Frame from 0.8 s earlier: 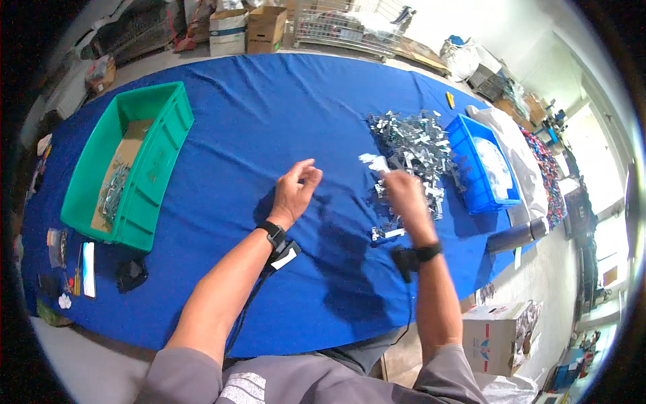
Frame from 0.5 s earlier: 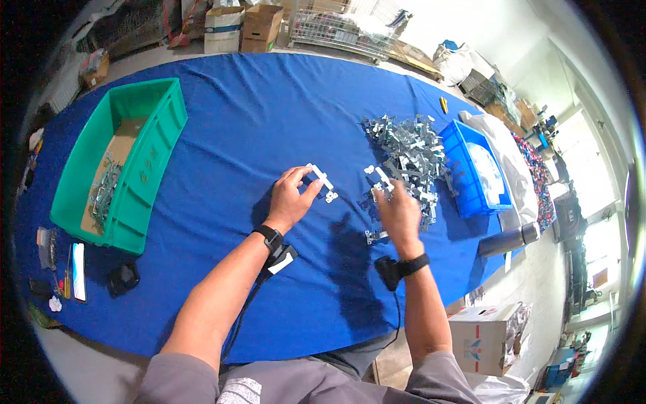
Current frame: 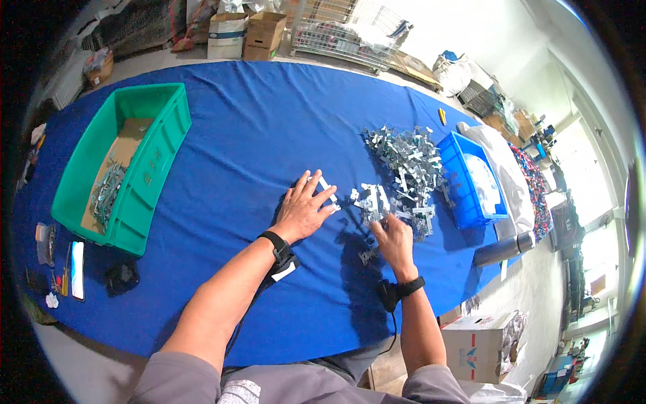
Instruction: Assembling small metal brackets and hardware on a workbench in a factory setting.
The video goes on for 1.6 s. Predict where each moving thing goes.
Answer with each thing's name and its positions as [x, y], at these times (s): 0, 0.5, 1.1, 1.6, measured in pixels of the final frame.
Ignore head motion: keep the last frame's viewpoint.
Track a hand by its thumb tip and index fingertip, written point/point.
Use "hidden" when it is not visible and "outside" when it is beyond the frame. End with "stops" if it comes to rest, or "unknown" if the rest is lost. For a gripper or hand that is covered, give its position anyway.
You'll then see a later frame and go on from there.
small bunch of metal brackets: [371, 203] [364, 196] [369, 235] [369, 235]
left hand: [329, 206]/[330, 187] [323, 194]/[310, 178] [309, 194]/[316, 181] [316, 189]/[304, 168]
right hand: [372, 222]/[381, 229] [351, 193]/[361, 190] [396, 208]/[403, 216] [366, 215]/[382, 209]

